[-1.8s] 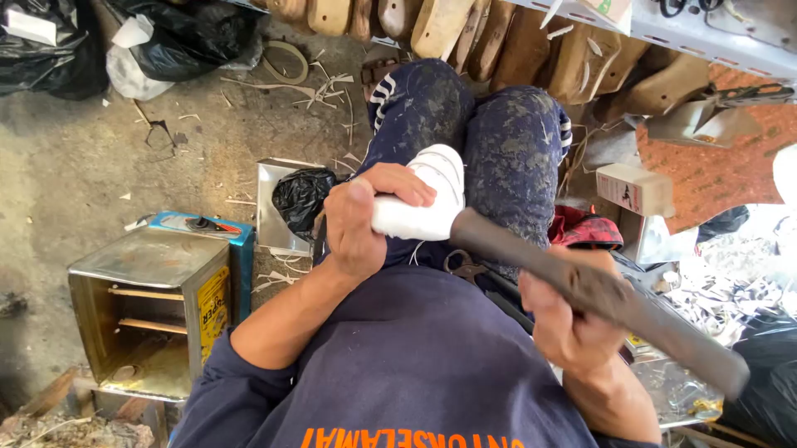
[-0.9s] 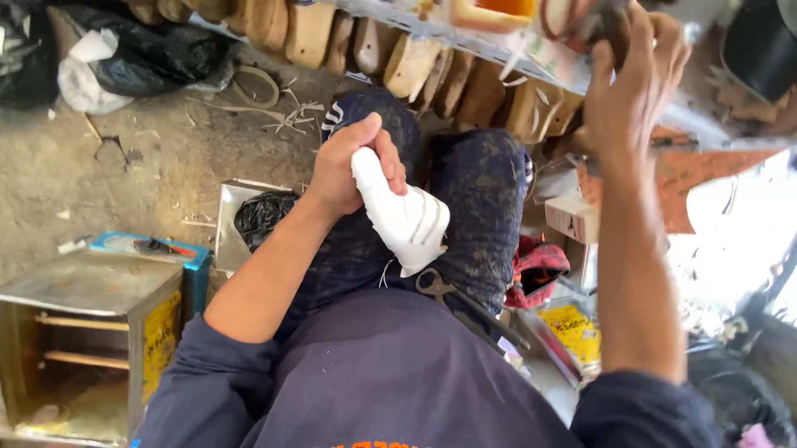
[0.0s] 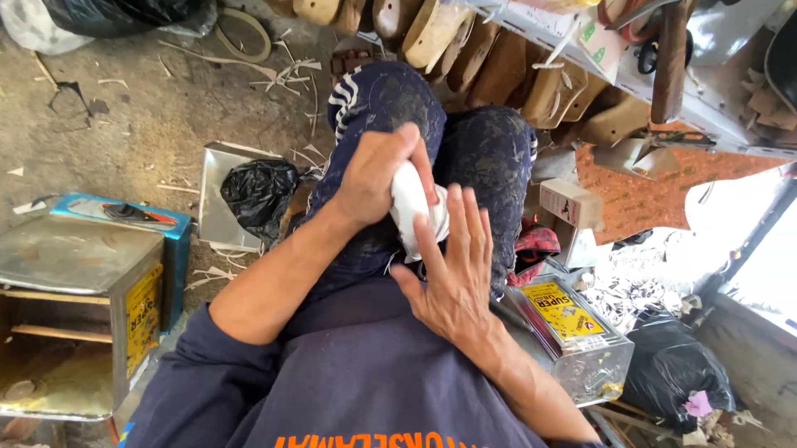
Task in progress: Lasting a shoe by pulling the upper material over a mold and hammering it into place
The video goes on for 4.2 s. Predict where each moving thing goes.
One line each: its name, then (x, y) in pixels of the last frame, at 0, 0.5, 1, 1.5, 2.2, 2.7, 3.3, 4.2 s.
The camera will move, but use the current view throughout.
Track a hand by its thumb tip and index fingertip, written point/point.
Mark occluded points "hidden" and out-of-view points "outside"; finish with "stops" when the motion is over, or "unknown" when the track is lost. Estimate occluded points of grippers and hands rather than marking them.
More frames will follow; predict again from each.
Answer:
white shoe on a last: (416, 212) (406, 219) (402, 210) (414, 236) (456, 281) (448, 286) (454, 229) (475, 198)
black metal pincers: (515, 327) (515, 327) (515, 327) (515, 327) (515, 327) (515, 327) (531, 335) (535, 253)
left hand: (420, 130)/(436, 188) (411, 133)/(433, 186) (410, 135)/(424, 190) (390, 143)/(408, 182) (429, 240)/(448, 278) (336, 230)/(394, 291) (491, 208)/(480, 185) (468, 220)/(493, 163)
right hand: (389, 268)/(415, 211) (382, 250)/(413, 181) (385, 244)/(410, 178) (426, 174)/(433, 123) (396, 386)/(406, 293) (579, 260)/(575, 245) (513, 317)/(481, 298) (536, 272)/(545, 249)

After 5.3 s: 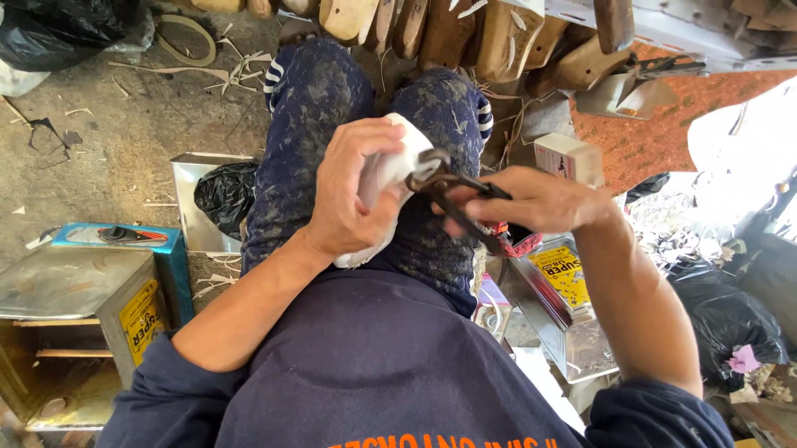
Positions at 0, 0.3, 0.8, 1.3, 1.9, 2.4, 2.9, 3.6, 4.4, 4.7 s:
white shoe on a last: (386, 180) (411, 171) (394, 202) (398, 182) (406, 193) (419, 199) (420, 211) (406, 201) (399, 202) (394, 208)
black metal pincers: (453, 192) (479, 205) (446, 281) (461, 234) (455, 245) (480, 244) (478, 250) (459, 241) (442, 235) (439, 243)
left hand: (398, 182)/(400, 149) (413, 192)/(416, 142) (416, 141)/(419, 140) (423, 188)/(406, 141) (400, 186)/(418, 151) (413, 160)/(423, 139) (431, 147)/(424, 167) (417, 129)/(420, 162) (409, 124)/(416, 158) (404, 137)/(406, 167)
right hand: (467, 207)/(445, 216) (510, 232)/(510, 201) (480, 300)/(467, 265) (461, 258)/(445, 227) (468, 256)/(433, 233) (487, 256)/(490, 290) (481, 278)/(465, 260) (460, 271)/(453, 273) (438, 255)/(446, 231) (446, 267)/(449, 250)

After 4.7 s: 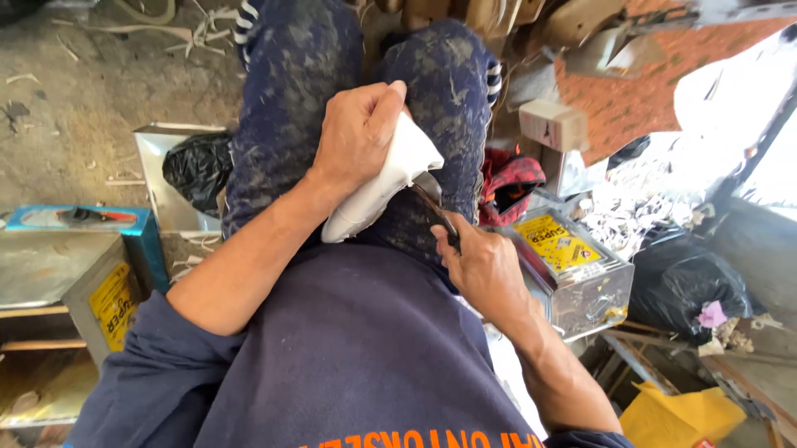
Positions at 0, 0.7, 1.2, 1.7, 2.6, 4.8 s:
white shoe on a last: (389, 172) (401, 147) (394, 162) (394, 157) (389, 141) (416, 153)
black metal pincers: (436, 209) (430, 223) (435, 189) (428, 205) (430, 249) (430, 249)
left hand: (400, 92)/(401, 128) (410, 149)/(417, 105) (396, 147)/(417, 101) (407, 161)/(424, 119) (408, 151)/(377, 73) (409, 144)/(404, 95)
right hand: (441, 236)/(445, 218) (439, 245)/(430, 225) (448, 215)/(442, 214) (428, 226)/(417, 229) outside unknown

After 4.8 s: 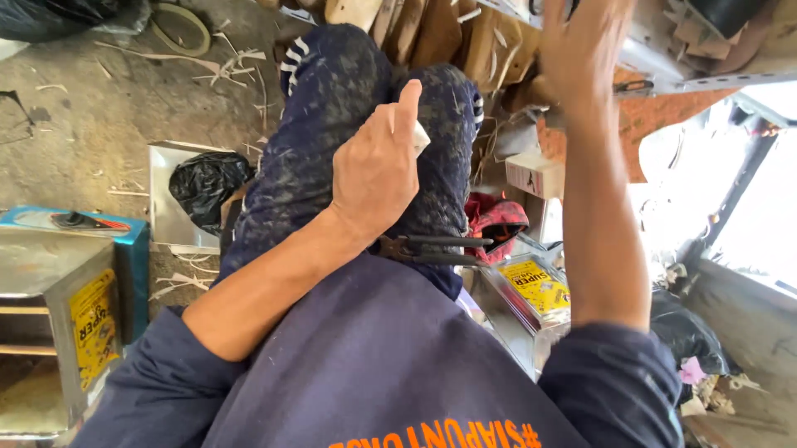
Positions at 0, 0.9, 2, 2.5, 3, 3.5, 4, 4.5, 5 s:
black metal pincers: (430, 249) (453, 196) (453, 190) (457, 160) (444, 170) (462, 167) (460, 157) (460, 157) (447, 173)
left hand: (412, 133)/(413, 83) (401, 168)/(414, 106) (401, 148)/(411, 97) (410, 150)/(414, 101) (411, 140)/(413, 95) (406, 139)/(421, 100) (401, 146)/(420, 100) (415, 144)/(427, 97) (416, 143)/(423, 101)

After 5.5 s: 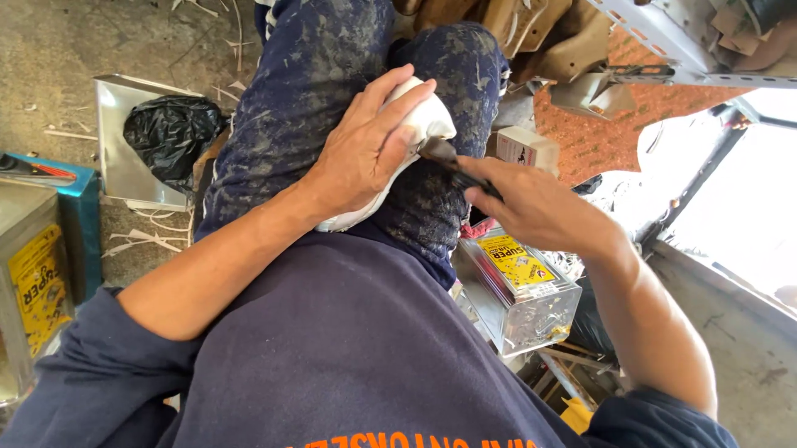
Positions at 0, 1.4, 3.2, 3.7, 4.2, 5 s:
cobbler's hammer: hidden hidden hidden (512, 121) (503, 142) (538, 154)
black metal pincers: (458, 169) (456, 175) (422, 228) stops
left hand: (410, 133)/(428, 90) (423, 145)/(433, 98) (421, 139)/(404, 66) (425, 138)/(372, 44) (423, 139)/(365, 42) (428, 130)/(355, 32)
right hand: (474, 196)/(463, 166) (487, 194)/(483, 168) outside (479, 144)/(464, 106) (463, 144)/(460, 123) (542, 169)/(499, 149)

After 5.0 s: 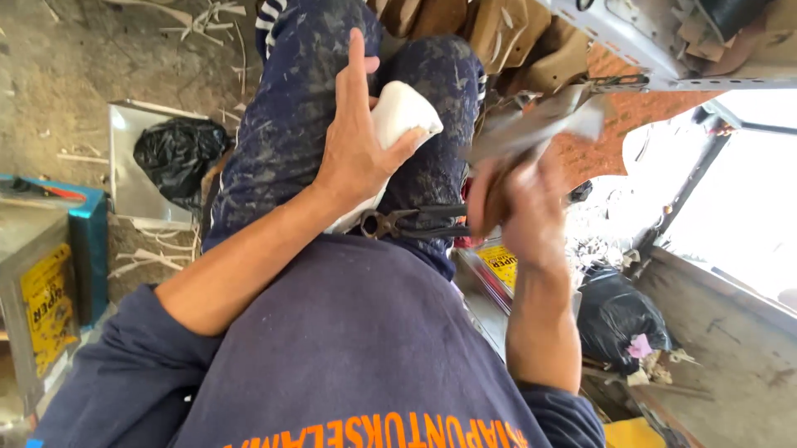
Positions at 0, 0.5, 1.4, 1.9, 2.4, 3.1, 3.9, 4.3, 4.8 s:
white shoe on a last: (394, 137) (392, 122) (386, 137) (384, 133) (374, 141) (375, 126) (375, 127) (372, 131) (378, 137)
cobbler's hammer: (523, 143) (489, 164) (525, 167) (573, 172) (620, 229) (481, 151) (524, 141) (584, 213) (541, 177)
left hand: (422, 130)/(352, 41) (420, 123)/(344, 25) (428, 118)/outside (415, 160)/(419, 79) (405, 157)/(408, 87) (401, 151)/(408, 71) (406, 151)/(414, 69) (406, 153)/(412, 75) (424, 160)/(419, 99)
right hand: (527, 157)/(487, 141) (453, 163)/(458, 130) (488, 188)/(499, 168) (547, 161)/(546, 131) (582, 203)/(544, 212) (455, 145)/(482, 145) (486, 137)/(510, 139) (511, 161)/(534, 154) (514, 181)/(517, 199)

